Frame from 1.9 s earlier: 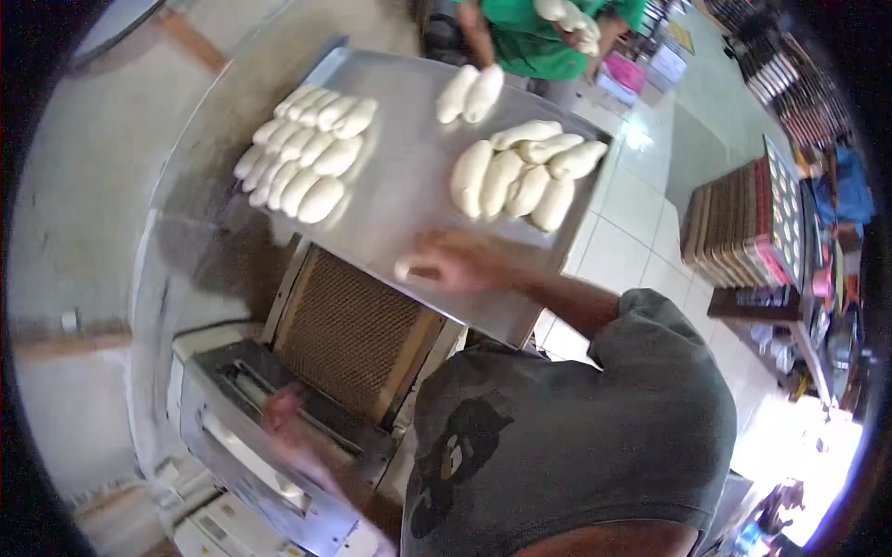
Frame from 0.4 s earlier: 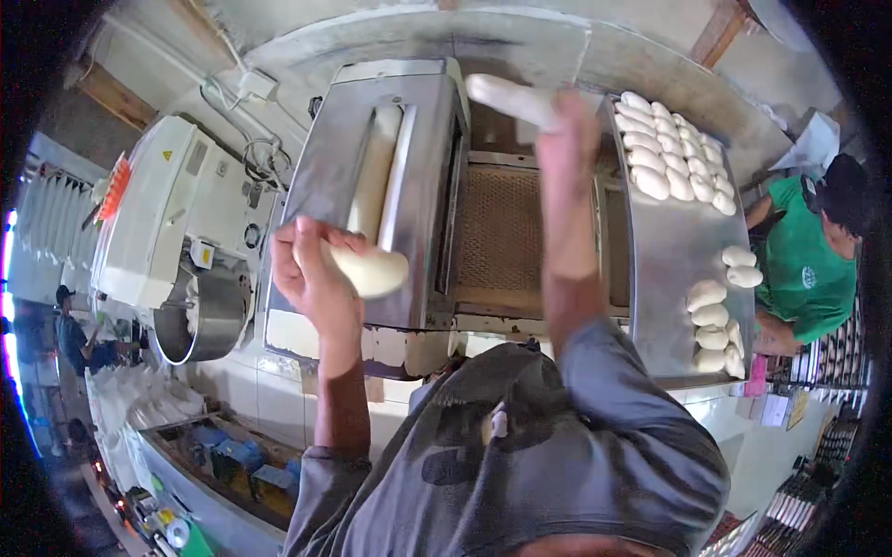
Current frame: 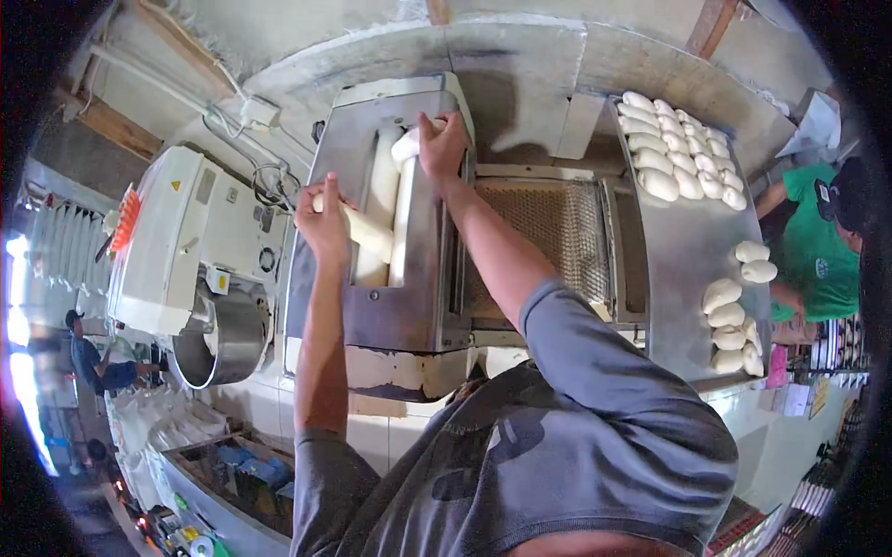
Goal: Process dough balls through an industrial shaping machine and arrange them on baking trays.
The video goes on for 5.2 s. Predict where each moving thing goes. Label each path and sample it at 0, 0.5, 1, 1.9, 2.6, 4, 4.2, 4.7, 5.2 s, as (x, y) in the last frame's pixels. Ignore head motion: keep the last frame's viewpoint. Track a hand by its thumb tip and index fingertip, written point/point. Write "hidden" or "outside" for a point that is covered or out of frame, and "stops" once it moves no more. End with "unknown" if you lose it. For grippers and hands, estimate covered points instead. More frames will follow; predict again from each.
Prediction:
oval dough piece: (362, 230) (383, 236) hidden hidden hidden hidden hidden hidden hidden
oval dough piece: (722, 294) (722, 294) (740, 294) (624, 252) (388, 158) hidden hidden hidden hidden
oval dough piece: (726, 316) (729, 318) (733, 319) (570, 230) (350, 237) hidden hidden hidden hidden
oval dough piece: (729, 338) (729, 338) (729, 338) (729, 338) (729, 338) (579, 311) (602, 290) (682, 323) (596, 174)
oval dough piece: (751, 333) (751, 333) (751, 333) (751, 333) (751, 333) (751, 333) (751, 333) (719, 329) (684, 147)
oval dough piece: (728, 361) (728, 361) (728, 361) (728, 361) (728, 361) (680, 390) (712, 428) (685, 432) (700, 386)
oval dough piece: (753, 359) (753, 359) (753, 359) (753, 359) (753, 359) (673, 412) (697, 450) (678, 450) (696, 408)
left hand: (333, 184)/(335, 194) (278, 147)/(296, 140) (711, 344)/(722, 293) (618, 226)/(603, 205) (325, 213)/(316, 214) (583, 266)/(587, 262) (622, 265)/(637, 254) (714, 336)/(716, 315) (683, 145)/(666, 114)
right hand: (419, 117)/(438, 120) (721, 309)/(725, 298) (731, 338)/(740, 329) (648, 276)/(657, 241) (386, 156)/(395, 132) (715, 412)/(732, 397) (746, 440)/(761, 430) (707, 446)/(723, 438) (723, 405)/(734, 390)

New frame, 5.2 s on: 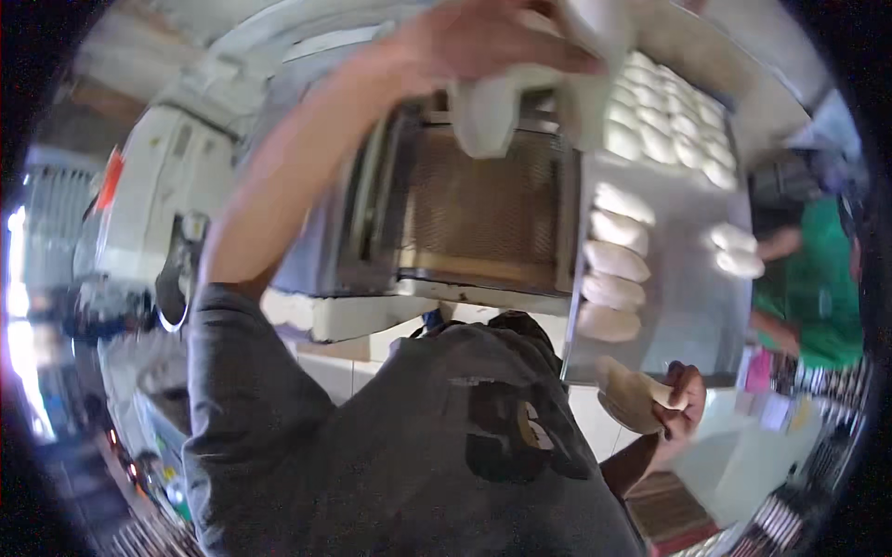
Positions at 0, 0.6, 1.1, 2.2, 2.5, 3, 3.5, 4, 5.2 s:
oval dough piece: (485, 111) (303, 142) (296, 166) hidden hidden hidden hidden hidden hidden
oval dough piece: (588, 70) (255, 165) (232, 92) (234, 136) hidden hidden hidden hidden hidden
oval dough piece: (636, 386) (561, 359) (569, 340) (449, 183) (326, 169) (301, 170) (292, 193) hidden hidden
oval dough piece: (627, 409) (560, 388) (570, 370) (470, 221) (404, 119) (329, 88) (321, 113) hidden hidden
oval dough piece: (733, 240) (733, 240) (733, 240) (733, 240) (733, 240) (733, 240) (733, 240) (719, 211) (270, 169)
oval dough piece: (739, 263) (739, 263) (739, 263) (739, 263) (739, 263) (739, 263) (739, 263) (735, 198) (364, 79)
left hand: (591, 68)/(584, 37) (293, 152)/(301, 129) (264, 64)/(255, 64) (451, 290)/(476, 220) (312, 178)/(293, 155) (291, 172)/(277, 154) (172, 219)/(180, 209) (364, 264)/(364, 249) (278, 158)/(270, 148)
right hand: (652, 418)/(669, 405) (580, 382)/(602, 370) (592, 364)/(610, 349) (431, 195)/(417, 101) (383, 88)/(396, 84) (318, 86)/(337, 67) (639, 226)/(646, 220) (720, 202)/(750, 193) (356, 64)/(376, 51)

